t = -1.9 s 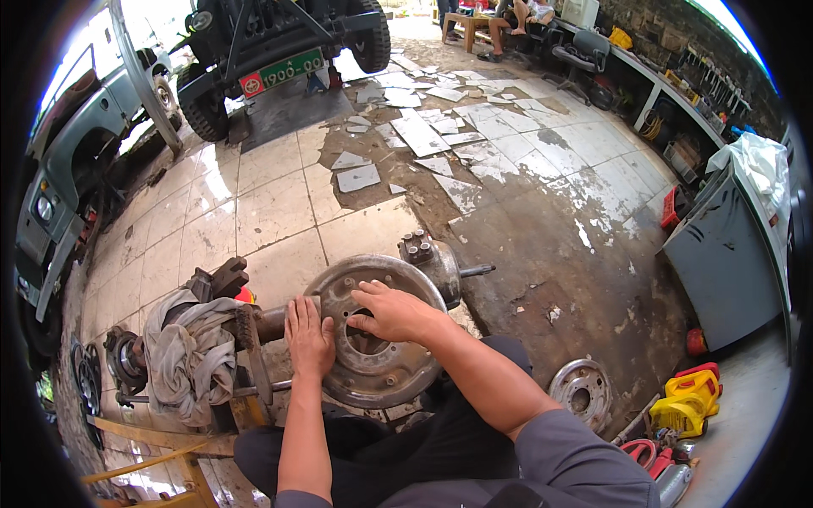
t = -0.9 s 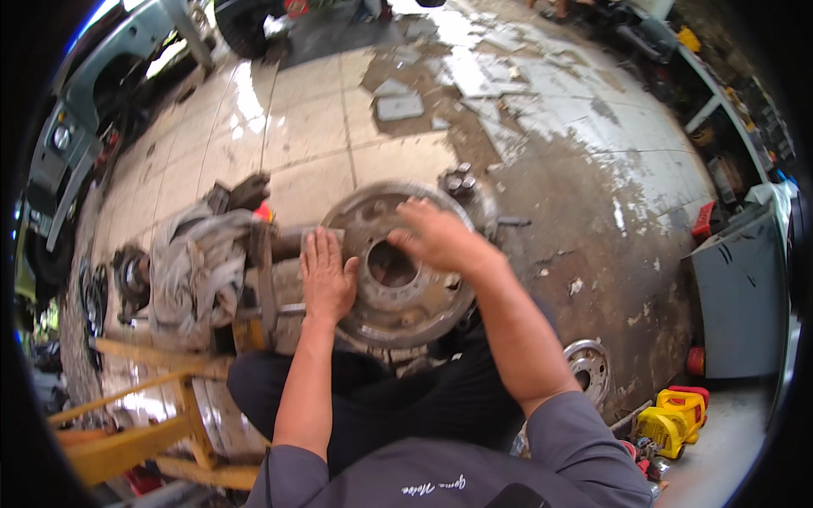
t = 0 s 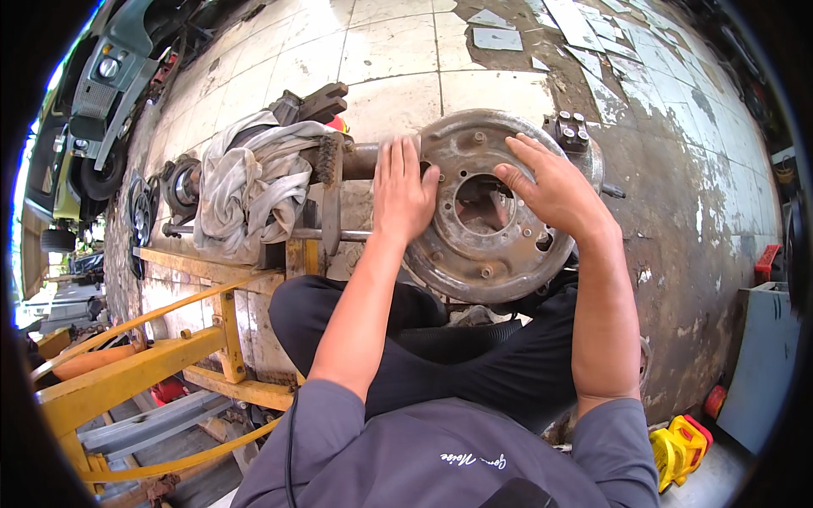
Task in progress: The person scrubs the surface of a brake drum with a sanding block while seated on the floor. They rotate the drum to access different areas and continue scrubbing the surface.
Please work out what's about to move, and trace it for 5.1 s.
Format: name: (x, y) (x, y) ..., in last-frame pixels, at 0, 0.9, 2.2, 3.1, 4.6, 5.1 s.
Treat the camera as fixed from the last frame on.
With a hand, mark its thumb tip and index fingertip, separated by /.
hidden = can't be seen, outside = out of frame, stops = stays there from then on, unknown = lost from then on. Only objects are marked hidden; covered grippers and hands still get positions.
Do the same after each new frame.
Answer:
round metal brake drum backing plate: (486, 206) (486, 206) (485, 208) (488, 204) (480, 217) (477, 179)
folded sandpaper pad: (401, 145) (389, 168) (404, 217) (407, 200) (381, 203) (410, 139)
left hand: (432, 170)/(402, 140) (431, 193)/(395, 164) (453, 251)/(414, 217) (448, 227)/(412, 193) (402, 224)/(380, 192) (418, 118)/(420, 75)
right hand: (500, 169)/(518, 142) (494, 171)/(512, 143) (490, 186)/(506, 157) (482, 122)/(481, 96) (464, 152)/(464, 121) (545, 123)/(556, 108)

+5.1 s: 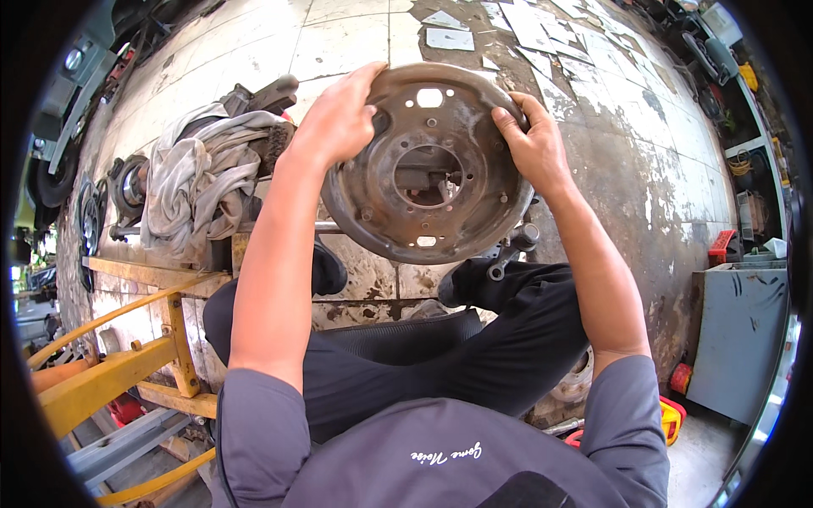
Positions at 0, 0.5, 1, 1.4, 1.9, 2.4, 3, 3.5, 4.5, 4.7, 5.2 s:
round metal brake drum backing plate: (427, 165) (430, 170) (433, 173) (430, 173) (427, 183) (394, 189) (391, 188) (403, 186) stops
folded sandpaper pad: (359, 128) (391, 72) (397, 79) (386, 92) (396, 109) (401, 100) (433, 115) (434, 113) (414, 114) (384, 97) (437, 113)
left hand: (369, 104)/(373, 63) (384, 104)/(388, 66) (386, 101)/(395, 70) (421, 119)/(397, 82) (416, 126)/(398, 99) (425, 119)/(410, 92) (441, 134)/(429, 104) (470, 123)/(450, 97) (445, 136)/(429, 102) (423, 113)/(401, 88) (447, 130)/(429, 98)
right hand: (495, 109)/(506, 97) (493, 111)/(507, 108) (539, 115)/(544, 104) (503, 134)/(518, 107) (512, 162)/(528, 152) (489, 183)/(506, 189) (477, 154)/(492, 163) (497, 125)/(513, 149) (467, 125)/(475, 128) (472, 121)/(481, 128) (474, 114)/(483, 119)

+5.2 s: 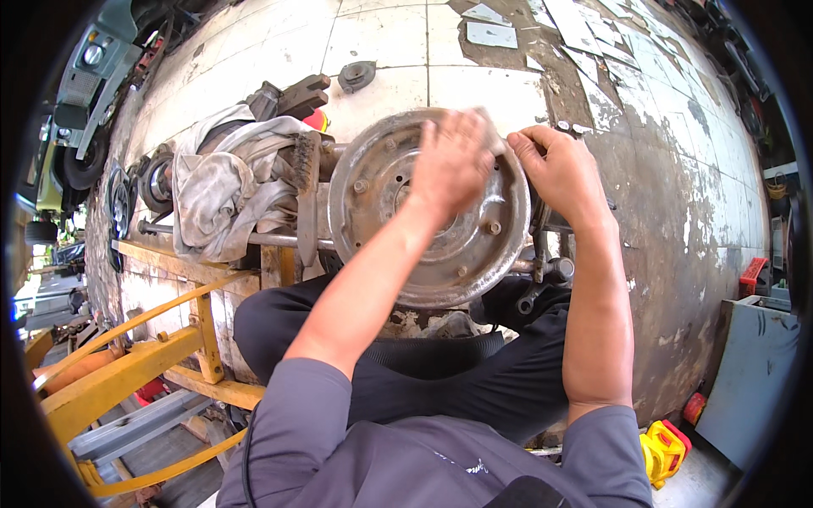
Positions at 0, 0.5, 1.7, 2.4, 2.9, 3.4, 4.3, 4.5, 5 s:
folded sandpaper pad: (475, 127) (451, 120) (456, 103) (445, 124) (432, 108) (457, 127) (449, 122) (443, 108) (494, 151)
left hand: (484, 147)/(466, 109) (470, 144)/(444, 109) (486, 127)/(448, 93) (487, 158)/(466, 117) (481, 131)/(455, 96) (484, 168)/(463, 124) (494, 158)/(461, 112) (491, 145)/(465, 107) (511, 189)/(500, 142)
right hand: (514, 138)/(524, 141) (517, 141)/(524, 144) (504, 147)/(513, 146) (507, 146)/(516, 148) (514, 151)/(519, 153) (553, 159)/(555, 155) (550, 154)/(557, 150) (547, 152)/(553, 148) (546, 149)/(552, 143)

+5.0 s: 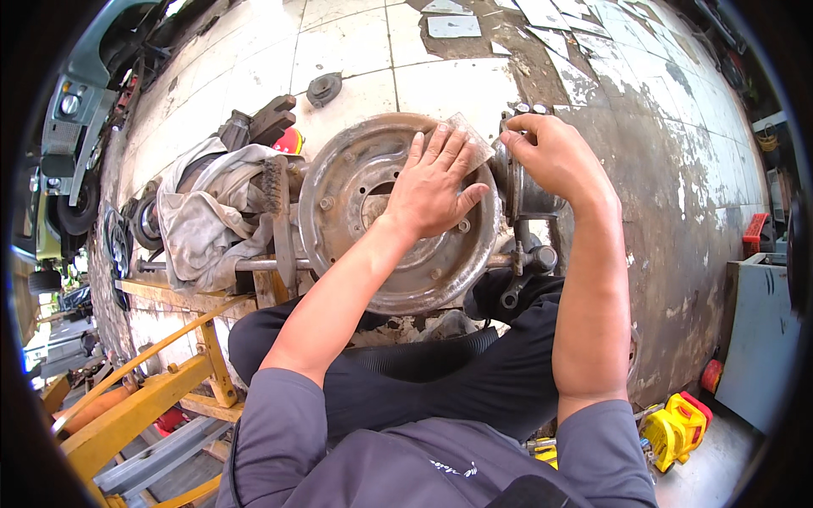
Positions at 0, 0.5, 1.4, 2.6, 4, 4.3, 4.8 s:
folded sandpaper pad: (460, 144) (403, 113) (409, 167) (411, 170) (426, 176) (423, 169) (421, 161)
left hand: (482, 180)/(465, 133) (453, 130)/(416, 102) (436, 208)/(409, 165) (456, 207)/(420, 162) (474, 217)/(434, 174) (474, 198)/(436, 159) (466, 191)/(428, 154)
right hand: (510, 134)/(517, 126) (505, 137)/(512, 127) (491, 143)/(499, 133) (486, 162)/(493, 155) (493, 139)/(500, 132) (494, 140)/(504, 129) (492, 138)/(501, 126)

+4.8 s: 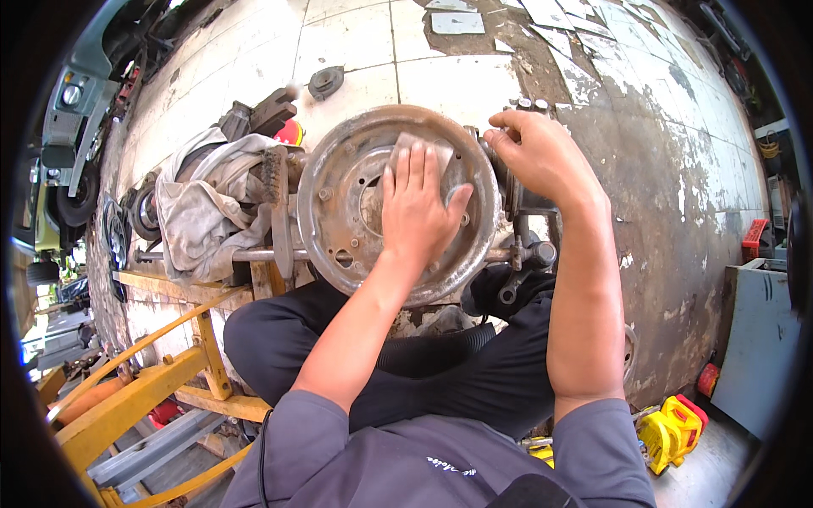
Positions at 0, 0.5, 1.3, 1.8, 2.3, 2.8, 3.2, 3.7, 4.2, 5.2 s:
folded sandpaper pad: (420, 156) (418, 152) (414, 144) (422, 165) (418, 144) (418, 155) (408, 171) (410, 154) (405, 145) (410, 154)
right hand: (493, 134)/(502, 122) (490, 137)/(495, 128) (490, 148)/(499, 136) (490, 148)/(498, 138) (489, 150)/(496, 139) (500, 147)/(508, 135) (498, 155)/(506, 144) (487, 154)/(495, 136) (487, 161)/(492, 152) (483, 159)/(486, 147)

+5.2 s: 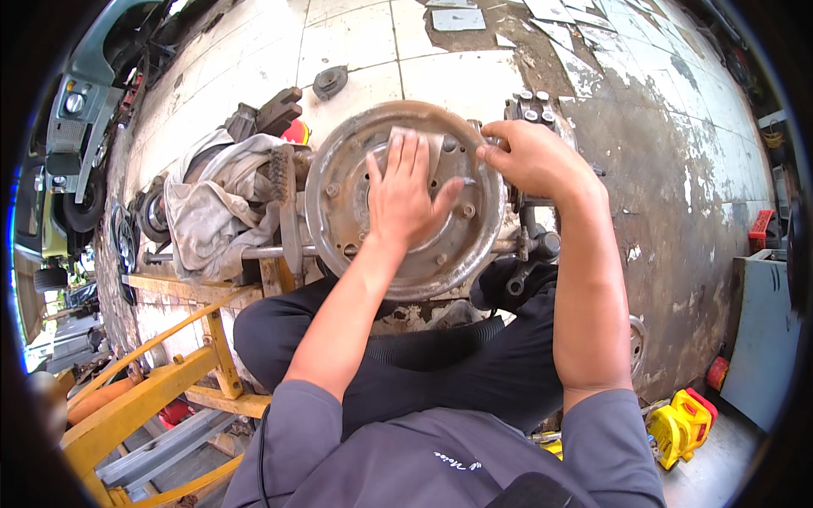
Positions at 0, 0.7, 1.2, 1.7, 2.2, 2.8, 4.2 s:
folded sandpaper pad: (415, 149) (414, 143) (416, 146) (404, 162) (416, 142) (409, 154) (408, 141)
left hand: (459, 182)/(419, 136) (445, 193)/(426, 136) (441, 200)/(426, 143) (427, 208)/(412, 155) (444, 184)/(423, 134) (441, 193)/(416, 145) (444, 175)/(413, 131)
right hand: (486, 151)/(490, 139) (479, 160)/(483, 146) (483, 160)/(489, 142) (479, 161)/(483, 145) (486, 156)/(489, 147) (484, 152)/(488, 138) (471, 165)/(478, 144)

